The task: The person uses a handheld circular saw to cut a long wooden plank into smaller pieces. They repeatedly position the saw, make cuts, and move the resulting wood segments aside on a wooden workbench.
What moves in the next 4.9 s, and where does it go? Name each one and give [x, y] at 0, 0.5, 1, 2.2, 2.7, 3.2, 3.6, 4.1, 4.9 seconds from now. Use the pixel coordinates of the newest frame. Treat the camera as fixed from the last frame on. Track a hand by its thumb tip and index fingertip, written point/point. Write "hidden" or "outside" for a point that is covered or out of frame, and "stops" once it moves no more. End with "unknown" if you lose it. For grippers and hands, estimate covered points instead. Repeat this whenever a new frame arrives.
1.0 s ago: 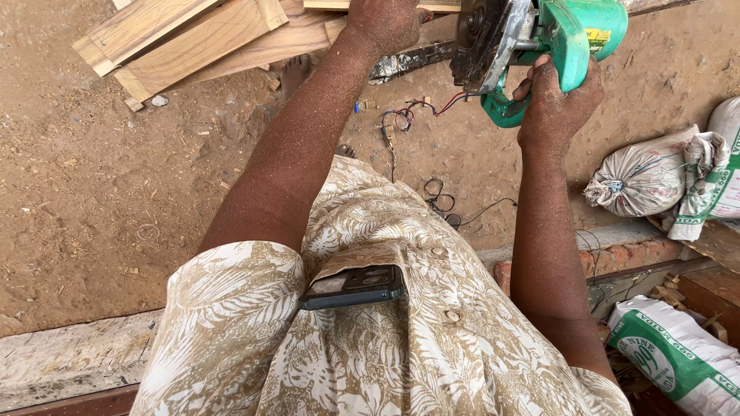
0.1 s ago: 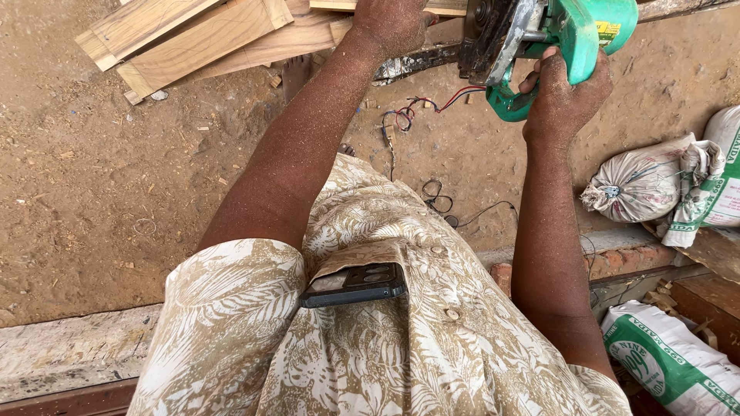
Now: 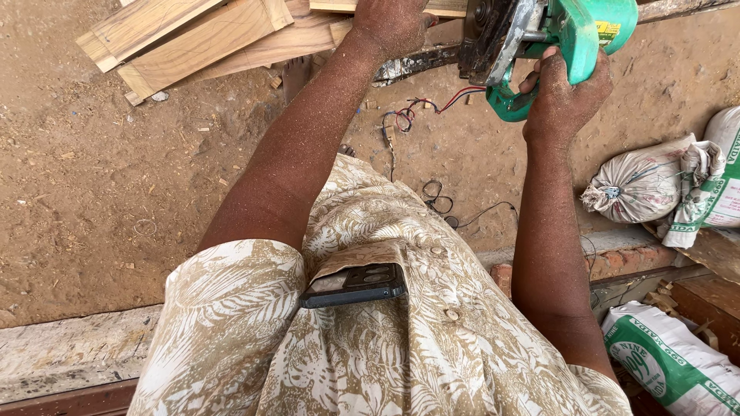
green circular saw: [546, 42] [551, 31] [552, 6] [580, 139] [557, 60] [540, 53] [540, 50] [539, 49] [540, 42]
short wood piece with tenoned ends: [399, 5] [396, 2] [396, 1] outside outside outside outside stops
left hand: [431, 22]/[422, 6] [434, 20]/outside [435, 24]/outside [406, 7]/outside [423, 8]/outside [426, 7]/outside [418, 4]/outside [423, 6]/outside [425, 7]/outside
right hand: [553, 49]/[562, 42] [558, 47]/[569, 35] outside [601, 167]/[601, 159] [567, 83]/[569, 84] [545, 77]/[550, 72] [546, 74]/[552, 66] [545, 70]/[551, 65] [548, 66]/[557, 56]

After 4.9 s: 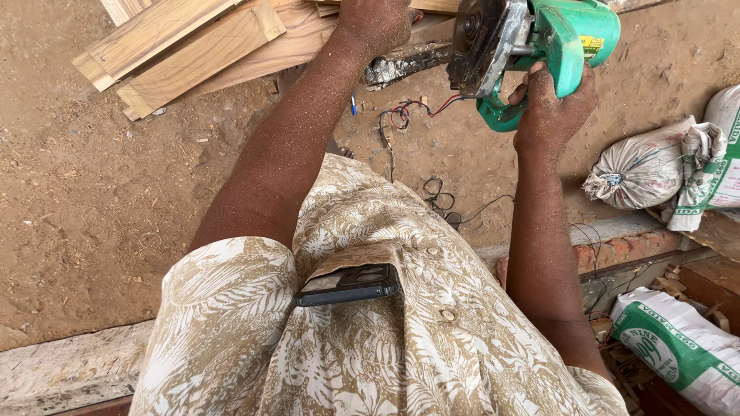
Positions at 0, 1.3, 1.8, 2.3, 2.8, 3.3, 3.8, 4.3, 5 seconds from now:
green circular saw: [531, 46] [538, 38] [573, 57] [508, 181] [485, 187] [465, 192] [466, 184] [464, 178] [461, 191]
short wood piece with tenoned ends: [387, 3] [392, 11] [383, 3] outside [404, 29] outside outside outside outside
left hand: [416, 16]/[401, 9] [421, 24]/[406, 10] [395, 23]/outside [421, 31]/outside [386, 64]/outside [157, 46]/outside outside outside outside
right hand: [540, 69]/[548, 59] [550, 51]/[560, 39] [616, 76]/[612, 65] [534, 195]/[533, 198] [513, 186]/[509, 191] [495, 191]/[486, 191] [498, 188]/[486, 188] [496, 178]/[485, 182] [493, 189]/[485, 191]

